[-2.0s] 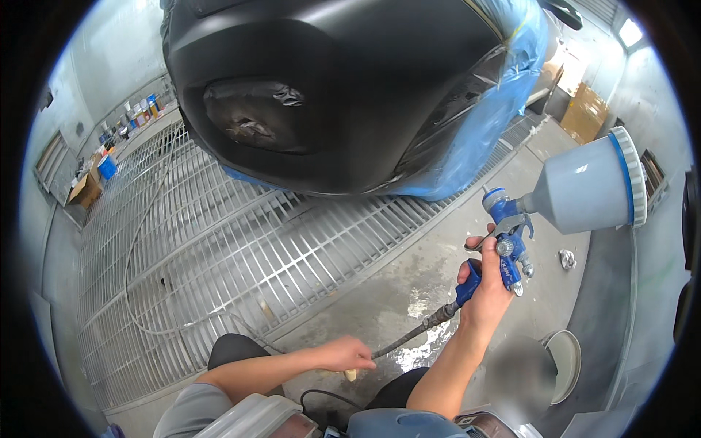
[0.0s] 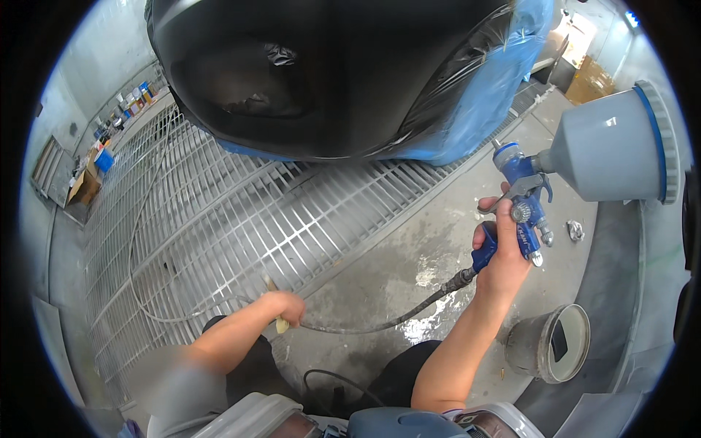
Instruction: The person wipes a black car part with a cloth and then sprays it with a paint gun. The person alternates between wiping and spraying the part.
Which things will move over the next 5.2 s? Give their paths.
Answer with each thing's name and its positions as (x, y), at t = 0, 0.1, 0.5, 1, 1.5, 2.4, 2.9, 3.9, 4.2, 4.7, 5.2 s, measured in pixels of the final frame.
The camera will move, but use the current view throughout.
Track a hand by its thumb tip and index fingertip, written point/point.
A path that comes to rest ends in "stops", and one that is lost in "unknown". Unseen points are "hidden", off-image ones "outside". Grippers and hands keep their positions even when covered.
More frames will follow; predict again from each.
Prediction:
blue paint spray gun with cup: (553, 164) (554, 163) (590, 87) hidden hidden hidden (571, 1) (511, 151) (561, 135) (443, 198) (491, 185)
small yellow wiping cloth: (282, 324) (283, 325) (276, 336) (300, 370) (327, 373) (316, 383) (314, 388) (321, 384) (318, 387) (322, 380) (309, 358)
gray air hose: (356, 331) (356, 332) (374, 328) (477, 365) (552, 373) (513, 374) (469, 402) (432, 387) (431, 381) (417, 373) (405, 341)
left hand: (295, 328)/(293, 323) (295, 328)/(296, 323) (293, 332)/(292, 325) (327, 359)/(329, 345) (363, 359)/(369, 339) (348, 376)/(354, 363) (348, 384)/(353, 374) (353, 377)/(355, 369) (350, 377)/(353, 367) (354, 366)/(349, 362) (334, 338)/(325, 336)
right hand: (506, 197)/(506, 185) (507, 197)/(506, 185) (550, 136)/(540, 126) (610, 27)/(603, 40) unknown

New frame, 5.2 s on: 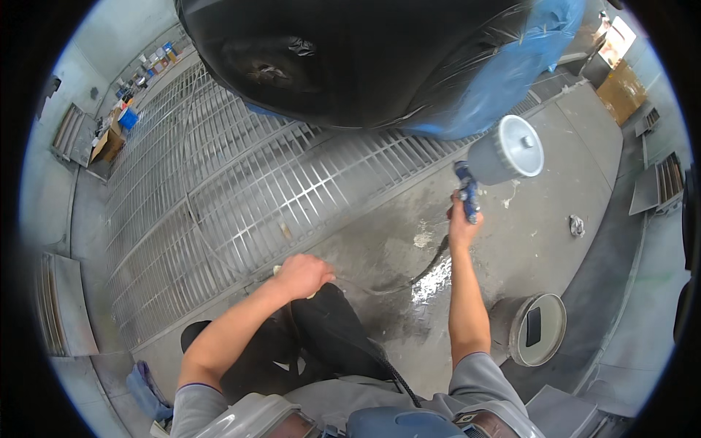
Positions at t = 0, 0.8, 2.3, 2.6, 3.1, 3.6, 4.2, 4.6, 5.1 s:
blue paint spray gun with cup: (482, 168) (396, 211) (238, 119) (186, 82) (209, 96) (199, 115) (131, 34) hidden (105, 11)
small yellow wiping cloth: (310, 293) (212, 229) (213, 219) (202, 216) (222, 243) (230, 243) (215, 242) (224, 247) (206, 240)
gray air hose: (389, 289) (268, 267) (213, 251) (199, 216) (211, 248) (218, 270) (180, 244) (207, 294) (144, 236)
left hand: (332, 278)/(325, 276) (234, 237)/(236, 238) (217, 235)/(223, 235) (209, 226)/(215, 223) (225, 236)/(230, 235) (233, 243)/(241, 239) (218, 244)/(232, 241) (230, 250)/(243, 248) (210, 242)/(225, 240)
right hand: (457, 194)/(453, 202) (360, 220)/(356, 222) (228, 155)/(234, 160) (183, 111)/(191, 116) (204, 137)/(216, 143) (207, 162)/(221, 173) (134, 79)/(146, 79) (190, 73)/(228, 96) (103, 27)/(118, 14)

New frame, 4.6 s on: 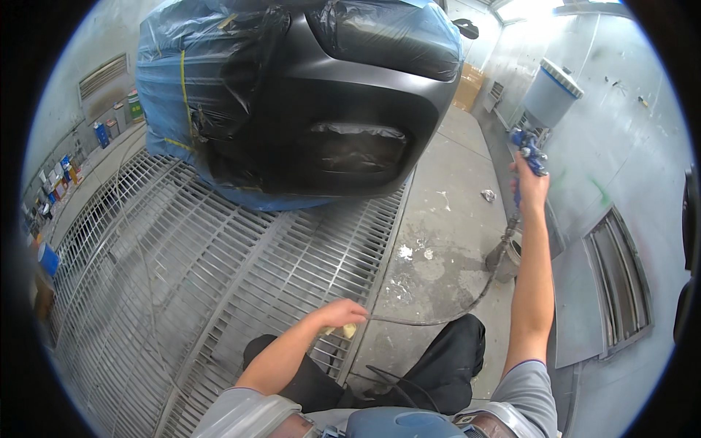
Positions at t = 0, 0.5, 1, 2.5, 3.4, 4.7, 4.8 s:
blue paint spray gun with cup: (535, 123) (360, 9) (458, 27) (506, 178) (496, 178) (478, 196) (483, 196)
small yellow wiping cloth: (346, 330) (343, 327) (360, 326) (306, 336) (337, 398) (339, 385) (338, 383)
gray air hose: (438, 322) (420, 291) (460, 297) (400, 295) (423, 296) (469, 312) (468, 313)
left hand: (363, 322)/(367, 316) (364, 317)/(367, 309) (379, 313)/(383, 303) (319, 329)/(315, 325) (331, 378)/(324, 373) (343, 355)/(352, 348) (341, 354)/(351, 347)
right hand: (518, 153)/(516, 160) (351, 26)/(357, 30) (458, 41)/(457, 51) (482, 194)/(478, 187) (479, 190)/(471, 185) (465, 225)/(460, 224) (467, 225)/(463, 222)

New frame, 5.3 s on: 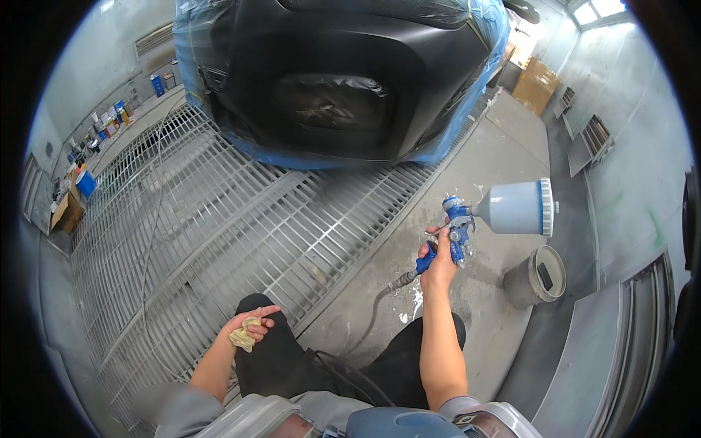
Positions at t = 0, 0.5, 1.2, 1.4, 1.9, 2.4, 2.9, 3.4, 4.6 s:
blue paint spray gun with cup: (482, 210) (453, 203) (435, 198) (431, 198) (431, 183) (419, 209) (403, 181) (323, 159) (272, 183)
gray air hose: (369, 326) (363, 328) (370, 331) (372, 329) (339, 315) (298, 316) (333, 297) (320, 291) (314, 319)
left hand: (259, 309)/(277, 309) (255, 309)/(274, 310) (257, 308)/(275, 309) (257, 309)/(276, 310) (260, 311)/(279, 311) (246, 315)/(265, 314) (250, 315)/(269, 314) (255, 320)/(272, 314) (249, 320)/(271, 317)
right hand: (445, 228)/(443, 225) (417, 225)/(416, 219) (406, 227)/(405, 223) (403, 227)/(403, 223) (393, 207)/(393, 201) (385, 216)/(380, 219) (370, 200)/(373, 202) (306, 192)/(313, 190) (267, 220)/(273, 209)

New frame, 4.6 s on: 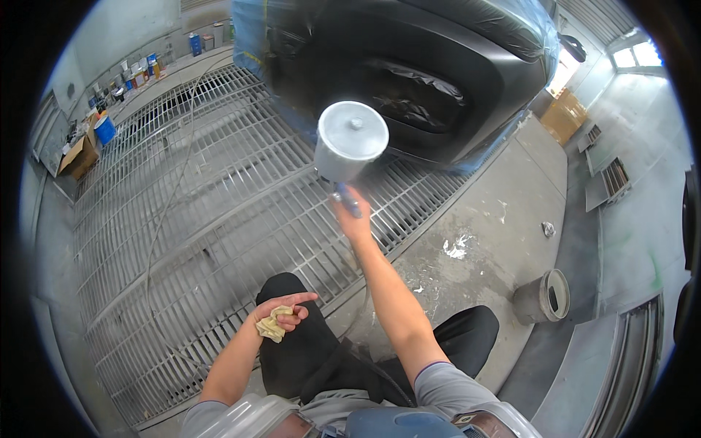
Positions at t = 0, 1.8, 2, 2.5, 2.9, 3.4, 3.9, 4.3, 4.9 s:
blue paint spray gun with cup: (343, 162) (524, 202) (513, 181) (585, 197) (544, 163) (334, 12) (616, 110) outside outside
small yellow wiping cloth: (274, 323) (284, 320) (295, 346) (268, 434) outside (109, 410) (126, 365) (120, 351) (115, 343)
gray air hose: (363, 304) (405, 292) (444, 264) (516, 306) (414, 330) (188, 153) (388, 370) (313, 231) (317, 111)
left hand: (292, 299)/(315, 298) (305, 299)/(324, 298) (325, 319)/(345, 319) (286, 397)/(291, 403) outside (123, 393)/(130, 395) (142, 344)/(149, 347) (133, 326)/(141, 330) (125, 313)/(134, 318)
right hand: (331, 197)/(338, 188) (491, 213)/(485, 215) (483, 192)/(479, 188) (563, 211)/(558, 214) (523, 191)/(522, 194) (311, 28)/(327, 31) (600, 132)/(597, 145) (474, 3)/(478, 15) outside

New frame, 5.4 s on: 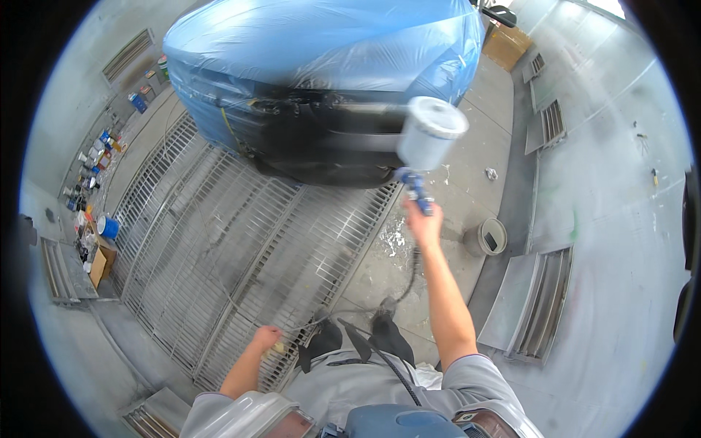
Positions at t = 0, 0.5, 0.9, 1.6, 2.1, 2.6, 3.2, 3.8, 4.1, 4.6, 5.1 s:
blue paint spray gun with cup: (419, 159) (391, 168) (510, 150) (509, 199) (515, 190) (522, 149) (499, 150) (483, 176) (468, 187) (464, 196) (462, 192)
small yellow wiping cloth: (278, 346) (302, 349) (359, 359) (378, 361) (380, 367) (444, 342) (449, 322) (401, 297) (395, 287) (390, 292) (388, 298)
gray air hose: (367, 310) (391, 298) (461, 265) (480, 282) (488, 270) (510, 226) (501, 218) (466, 246) (454, 260) (442, 267) (436, 272)
left hand: (281, 333)/(279, 332) (306, 334)/(302, 333) (360, 343)/(357, 343) (382, 344)/(378, 344) (382, 349)/(377, 350) (443, 327)/(438, 328) (448, 309)/(444, 313) (405, 284)/(405, 287) (399, 275)/(399, 277) (394, 280)/(394, 281) (391, 285)/(392, 285)
right hand: (406, 199)/(407, 207) (395, 207)/(396, 206) (499, 173)/(496, 181) (502, 222)/(498, 224) (507, 212)/(502, 214) (516, 169)/(514, 174) (496, 170)/(494, 175) (474, 196)/(472, 197) (460, 208)/(458, 204) (456, 211)/(454, 212) (450, 205)/(447, 207)

